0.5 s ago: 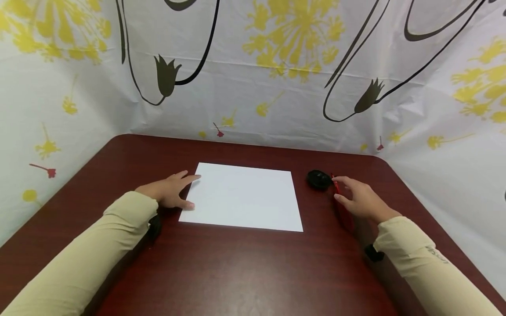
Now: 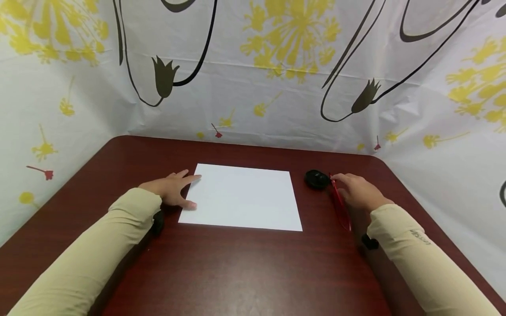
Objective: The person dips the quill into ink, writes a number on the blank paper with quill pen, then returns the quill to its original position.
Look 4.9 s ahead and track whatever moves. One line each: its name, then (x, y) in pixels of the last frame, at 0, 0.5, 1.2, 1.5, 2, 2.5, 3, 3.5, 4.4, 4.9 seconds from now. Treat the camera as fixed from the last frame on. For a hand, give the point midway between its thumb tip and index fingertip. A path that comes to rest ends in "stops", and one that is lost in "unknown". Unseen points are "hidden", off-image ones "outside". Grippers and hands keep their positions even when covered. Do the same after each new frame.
red feather quill pen: (340, 204) (341, 203) (342, 204) (341, 204) (340, 205) (338, 205) (340, 202) (340, 192) (337, 187) (337, 179)
right hand: (340, 184) (341, 185) (340, 188) (339, 189) (341, 190) (342, 189) (343, 188) (343, 184) (332, 178) (330, 176)

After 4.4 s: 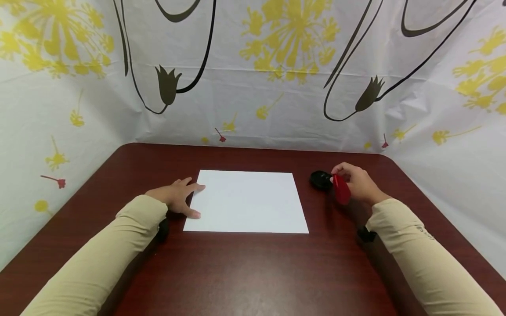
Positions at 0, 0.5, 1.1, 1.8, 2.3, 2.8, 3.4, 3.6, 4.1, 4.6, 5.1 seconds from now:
red feather quill pen: (340, 187) (340, 179) (344, 175) (351, 167) (354, 166) (348, 166) (342, 166) (343, 165) (351, 166) stops
right hand: (337, 178) (335, 177) (330, 169) (331, 163) (330, 161) unknown

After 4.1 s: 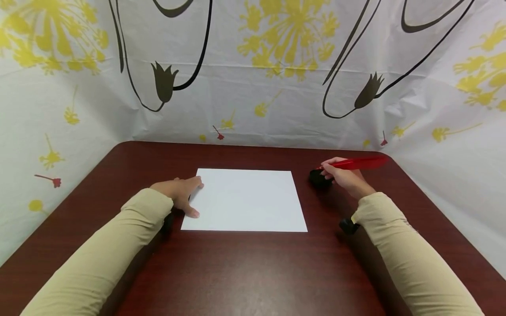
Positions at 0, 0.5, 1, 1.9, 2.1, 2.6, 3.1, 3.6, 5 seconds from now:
red feather quill pen: (350, 164) (352, 165) (350, 166) (351, 162) (349, 158) (336, 153) (315, 157) (299, 159) (264, 160)
right hand: (326, 164) (330, 169) (331, 172) (329, 166) (326, 164) (312, 160) (294, 163) (280, 165) (250, 166)

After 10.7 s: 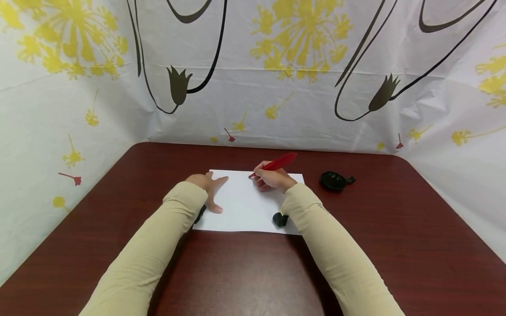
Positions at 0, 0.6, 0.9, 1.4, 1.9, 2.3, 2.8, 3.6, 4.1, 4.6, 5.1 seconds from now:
red feather quill pen: (274, 165) (274, 166) (274, 166) (274, 167) (274, 168) (274, 169) (275, 171) (276, 173) stops
right hand: (259, 172) (259, 173) (259, 174) (259, 175) (259, 177) (259, 178) (259, 180) (259, 183) (259, 184) stops

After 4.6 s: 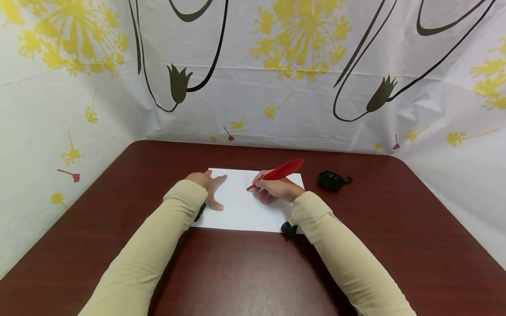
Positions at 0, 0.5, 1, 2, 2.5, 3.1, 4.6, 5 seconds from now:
red feather quill pen: (276, 174) (276, 175) (277, 177) (278, 178) (279, 179) (280, 182) (286, 188) (286, 189)
right hand: (258, 185) (259, 187) (259, 189) (260, 192) (261, 195) (262, 198) (268, 207) (269, 208)

